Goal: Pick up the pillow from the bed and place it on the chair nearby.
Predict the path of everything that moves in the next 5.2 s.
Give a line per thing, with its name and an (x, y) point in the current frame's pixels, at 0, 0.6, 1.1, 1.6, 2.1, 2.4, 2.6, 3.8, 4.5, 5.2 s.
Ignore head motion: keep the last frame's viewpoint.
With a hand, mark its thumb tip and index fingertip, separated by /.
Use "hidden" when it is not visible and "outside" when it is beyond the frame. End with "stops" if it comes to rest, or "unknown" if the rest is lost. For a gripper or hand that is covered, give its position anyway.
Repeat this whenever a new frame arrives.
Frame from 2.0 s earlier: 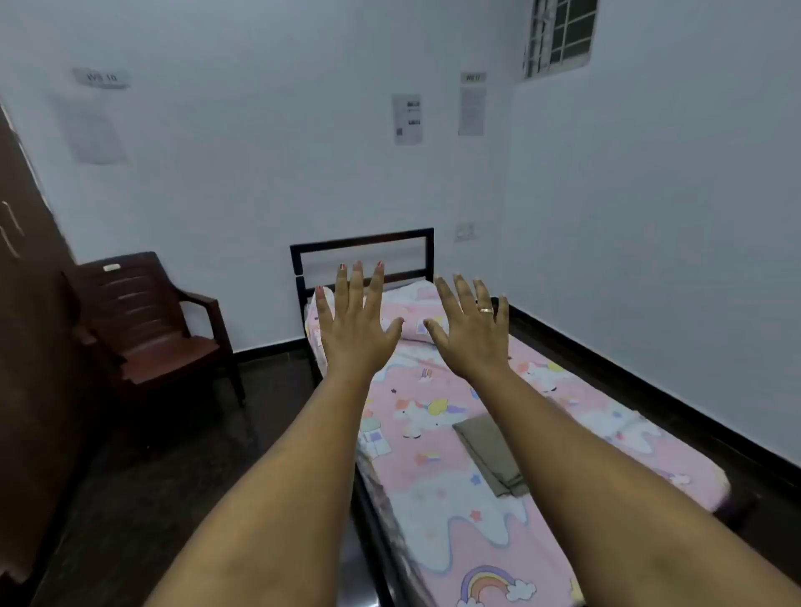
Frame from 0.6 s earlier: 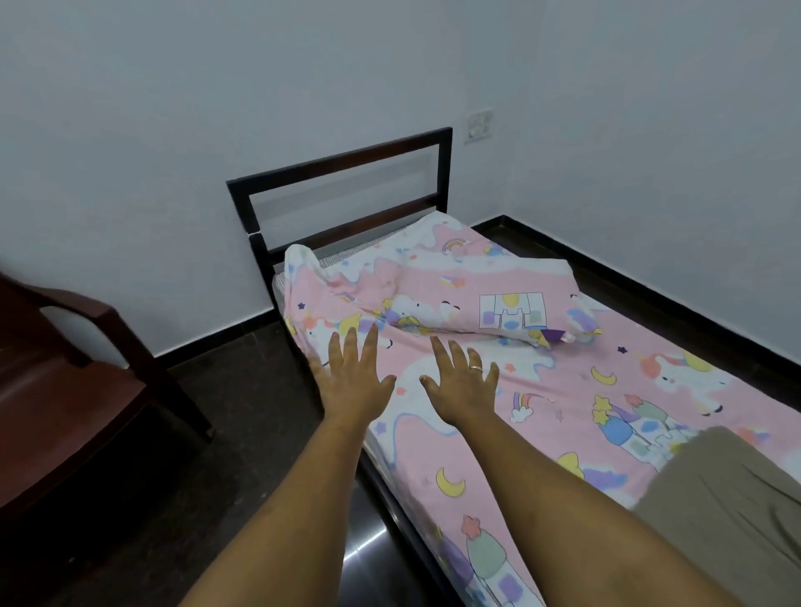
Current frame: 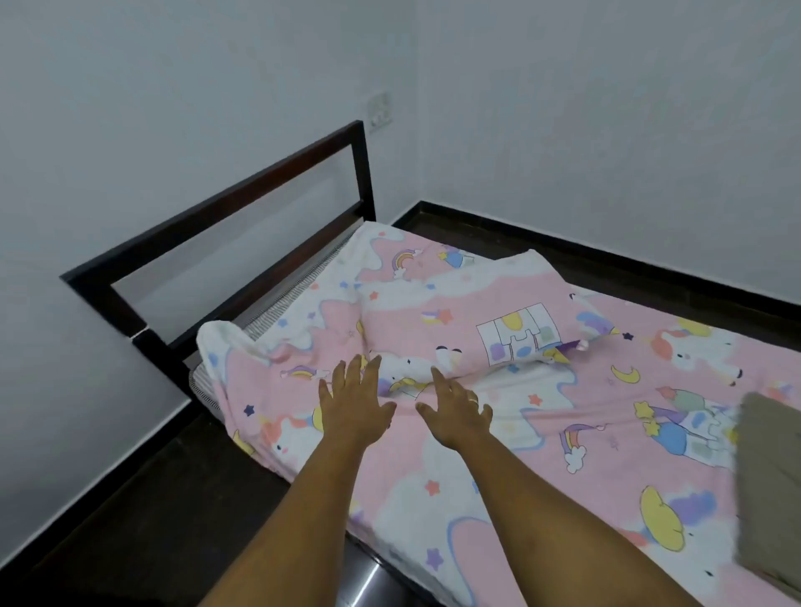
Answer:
pink and white unicorn pillow: (461, 320) (461, 320) (456, 310) (431, 290) (366, 280) (310, 252) (252, 258) outside outside outside
left hand: (394, 394)/(374, 350) (412, 318)/(405, 298) (416, 337)/(413, 317) (403, 292)/(395, 284) (333, 245)/(319, 254) (229, 250)/(262, 272) (154, 267)/(182, 280) unknown
right hand: (419, 399)/(435, 364) (451, 336)/(478, 345) (463, 314)/(480, 335) (446, 277)/(466, 279) (387, 237)/(393, 233) (332, 198)/(321, 185) (273, 193)/(264, 190) outside outside outside

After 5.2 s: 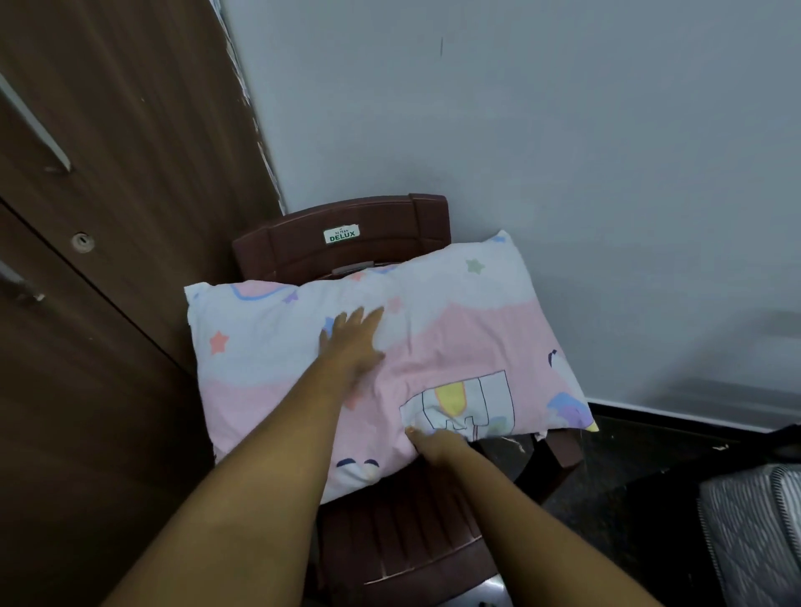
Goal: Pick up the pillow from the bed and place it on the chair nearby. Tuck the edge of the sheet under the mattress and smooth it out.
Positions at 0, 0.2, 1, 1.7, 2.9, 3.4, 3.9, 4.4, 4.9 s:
left hand: (381, 353)/(378, 305) (363, 402)/(362, 348) (466, 373)/(476, 326) outside outside outside unknown
right hand: (409, 424)/(421, 440) (430, 407)/(438, 406) (505, 382)/(514, 338) outside outside outside outside outside (776, 499)/outside

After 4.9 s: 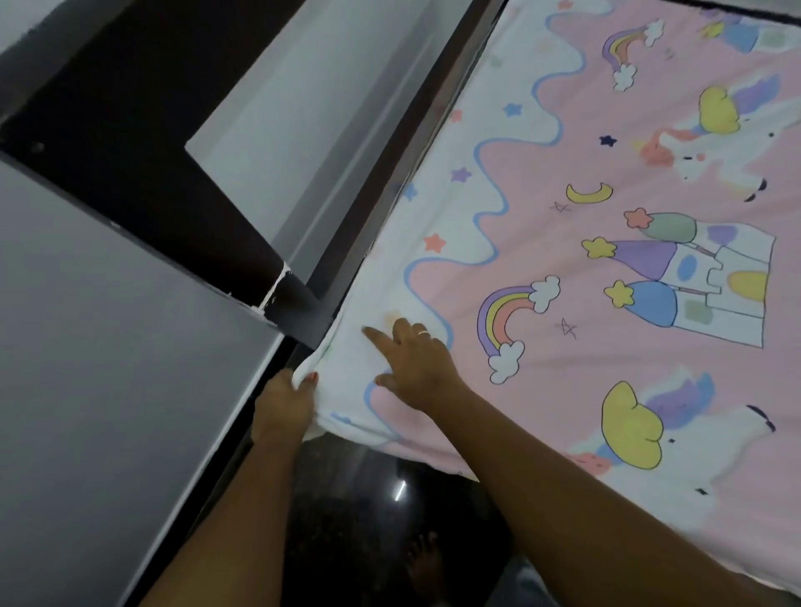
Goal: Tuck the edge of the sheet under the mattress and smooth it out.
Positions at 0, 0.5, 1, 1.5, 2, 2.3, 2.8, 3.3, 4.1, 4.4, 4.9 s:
pink unicorn bed sheet: (601, 269) (576, 315) (598, 324) (595, 325) (542, 308) (502, 330) (485, 342) (473, 340) (520, 370) (576, 458) (733, 448)
left hand: (311, 371)/(303, 381) (280, 442)/(263, 444) (388, 382)/(361, 379) (376, 332)/(343, 330) (349, 355)/(369, 354) (357, 357)/(377, 351) (357, 361)/(370, 348) (359, 361)/(376, 356) (365, 359)/(373, 345) (366, 363)/(355, 345) (508, 309)/(495, 283)
right hand: (374, 370)/(368, 318) (408, 423)/(385, 362) (416, 417)/(399, 359) (417, 409)/(399, 353) (381, 376)/(364, 335) (399, 425)/(391, 418) (394, 431)/(403, 391) (409, 444)/(397, 403) (410, 427)/(388, 408) (424, 422)/(416, 412) (523, 322)/(517, 293)

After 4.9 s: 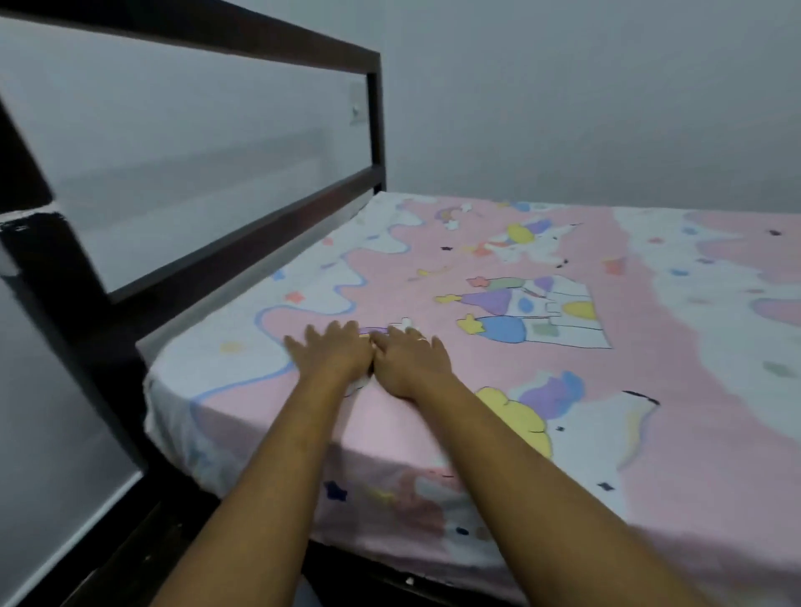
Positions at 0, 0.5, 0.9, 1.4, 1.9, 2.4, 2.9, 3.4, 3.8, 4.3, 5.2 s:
pink unicorn bed sheet: (563, 338) (630, 330) (697, 343) (780, 354) outside outside outside outside outside outside outside
left hand: (363, 342)/(353, 328) (576, 366)/(568, 350) (568, 340)/(547, 315) outside outside outside outside outside outside outside outside
right hand: (376, 345)/(372, 329) (654, 360)/(677, 344) (589, 339)/(597, 320) outside outside outside outside outside outside outside outside

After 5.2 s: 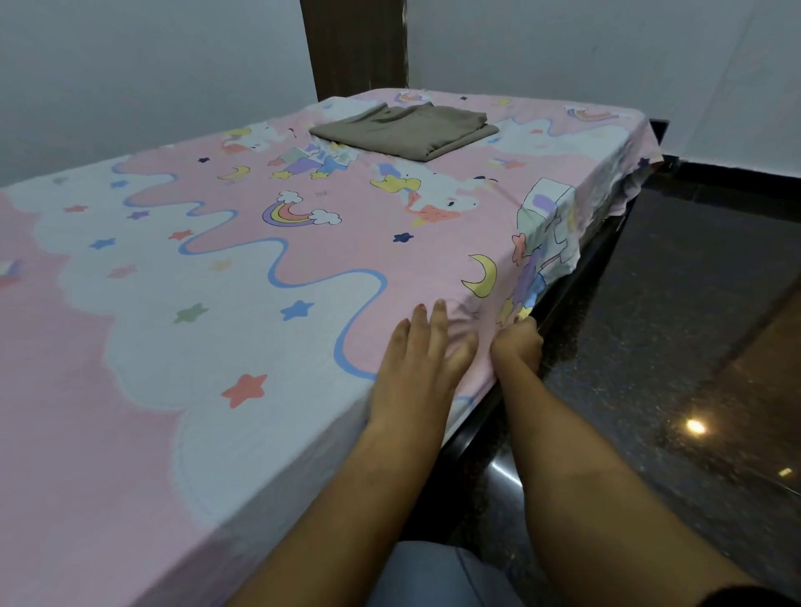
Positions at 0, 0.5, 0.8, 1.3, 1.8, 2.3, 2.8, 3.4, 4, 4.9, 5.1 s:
pink unicorn bed sheet: (269, 282) (262, 283) (254, 285) (139, 342) (32, 374) (137, 304) (161, 292) (203, 262) (331, 178) (425, 179) (432, 178)
left hand: (441, 401)/(461, 333) (405, 369)/(436, 302) (386, 391)/(418, 319) outside outside (96, 380)/(87, 347) (126, 341)/(109, 308) (301, 416)/(282, 411) (475, 256)/(460, 259) (556, 190)/(552, 172) (570, 176)/(565, 164)
right hand: (519, 327)/(520, 329) (480, 362)/(481, 374) (489, 375)/(506, 379) outside (87, 429)/(145, 371) (96, 345)/(113, 316) (144, 325)/(145, 291) (356, 293)/(374, 270) (539, 251)/(539, 268) (574, 222)/(548, 244) (574, 244)/(566, 252)

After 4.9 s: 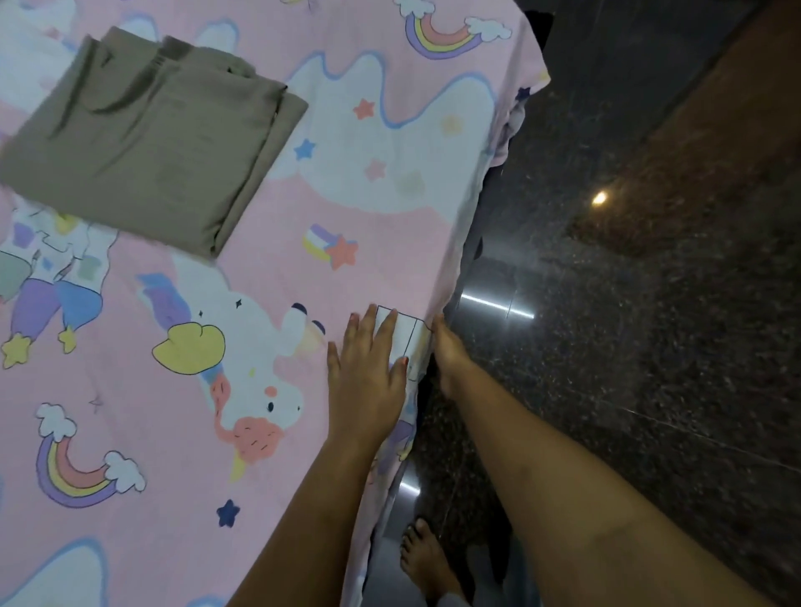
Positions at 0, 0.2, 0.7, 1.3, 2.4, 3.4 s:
pink unicorn bed sheet: (225, 363) (235, 350) (254, 328) (290, 291) (348, 134) (358, 73)
left hand: (398, 351)/(389, 305) (412, 323)/(405, 279) (430, 286)/(426, 237) (462, 222)/(451, 175) (505, 93)/(492, 52) (517, 10)/outside
right hand: (435, 310)/(414, 328) (443, 310)/(436, 321) (477, 306)/(476, 310) (487, 181)/(480, 191) (525, 66)/(522, 77) (528, 93)/(527, 105)

